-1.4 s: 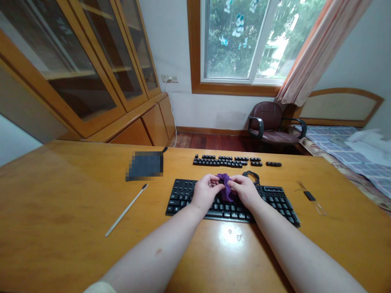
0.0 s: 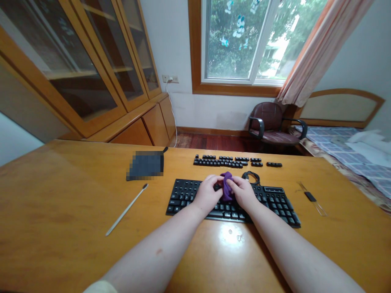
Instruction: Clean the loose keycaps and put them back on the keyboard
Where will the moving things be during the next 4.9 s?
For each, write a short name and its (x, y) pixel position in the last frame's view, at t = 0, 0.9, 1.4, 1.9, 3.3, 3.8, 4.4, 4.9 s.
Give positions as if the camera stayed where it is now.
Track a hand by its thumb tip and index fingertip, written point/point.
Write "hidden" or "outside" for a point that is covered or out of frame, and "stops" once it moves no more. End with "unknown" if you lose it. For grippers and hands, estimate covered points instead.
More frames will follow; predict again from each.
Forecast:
purple cloth: (227, 187) (228, 187) (233, 186) (234, 192) stops
right hand: (227, 181)/(225, 185) (227, 181)/(225, 181) (233, 176)/(234, 175) (238, 179)/(237, 183) (226, 183)/(227, 179) stops

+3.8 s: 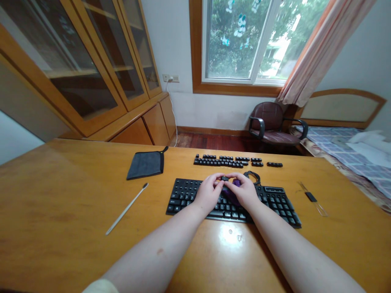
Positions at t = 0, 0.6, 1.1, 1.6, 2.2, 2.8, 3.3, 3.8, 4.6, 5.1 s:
purple cloth: (234, 189) (234, 188) (234, 189) (284, 197) (258, 204) (258, 203) hidden hidden hidden (235, 187)
black keycap: (225, 178) (225, 178) (226, 177) (268, 180) (245, 197) stops
black keycap: (241, 166) (241, 166) (241, 166) (241, 166) (241, 166) (241, 166) (241, 166) (241, 166) (240, 167) (225, 177)
left hand: (222, 183)/(224, 176) (221, 183)/(224, 176) (222, 182)/(223, 175) (223, 183)/(226, 179) (224, 184)/(228, 183) (224, 184)/(228, 183) (224, 184)/(228, 183) (224, 185)/(228, 183) (224, 185)/(229, 184) (222, 183)/(226, 176)
right hand: (226, 182)/(227, 178) (226, 182)/(227, 178) (228, 181)/(228, 176) (272, 184)/(273, 178) (249, 200)/(244, 199) (250, 200)/(245, 201) (249, 199)/(244, 201) (247, 168)/(246, 164) (241, 169)/(241, 170) (226, 177)/(227, 181)

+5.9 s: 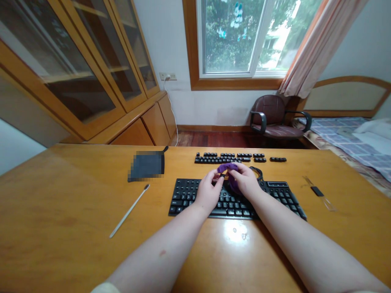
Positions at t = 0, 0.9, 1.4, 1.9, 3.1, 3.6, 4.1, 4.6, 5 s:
purple cloth: (230, 173) (228, 185) (228, 180) (227, 186) stops
right hand: (229, 169)/(226, 166) (225, 177)/(225, 169) (227, 174)/(224, 170) (224, 178)/(221, 172) (226, 178)/(223, 170) (228, 174)/(224, 170) (226, 177)/(224, 173) (224, 179)/(222, 173) (226, 175)/(226, 174)

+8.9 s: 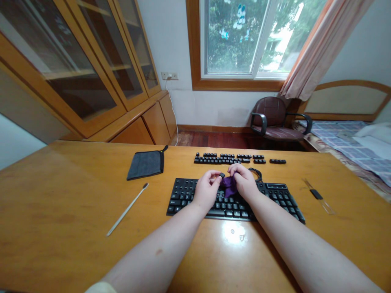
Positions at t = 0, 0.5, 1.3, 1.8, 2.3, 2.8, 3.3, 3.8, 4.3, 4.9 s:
purple cloth: (230, 186) (227, 183) (228, 185) (226, 189) (229, 188) (260, 188) (263, 206) stops
black keycap: (222, 175) (222, 174) (222, 173) (221, 173) (226, 171) (245, 174) (241, 189) stops
right hand: (235, 176)/(232, 177) (223, 178)/(220, 172) (224, 177)/(222, 170) (224, 176)/(221, 171) (227, 173)/(227, 169) (250, 178)/(244, 174) (246, 195)/(239, 192) stops

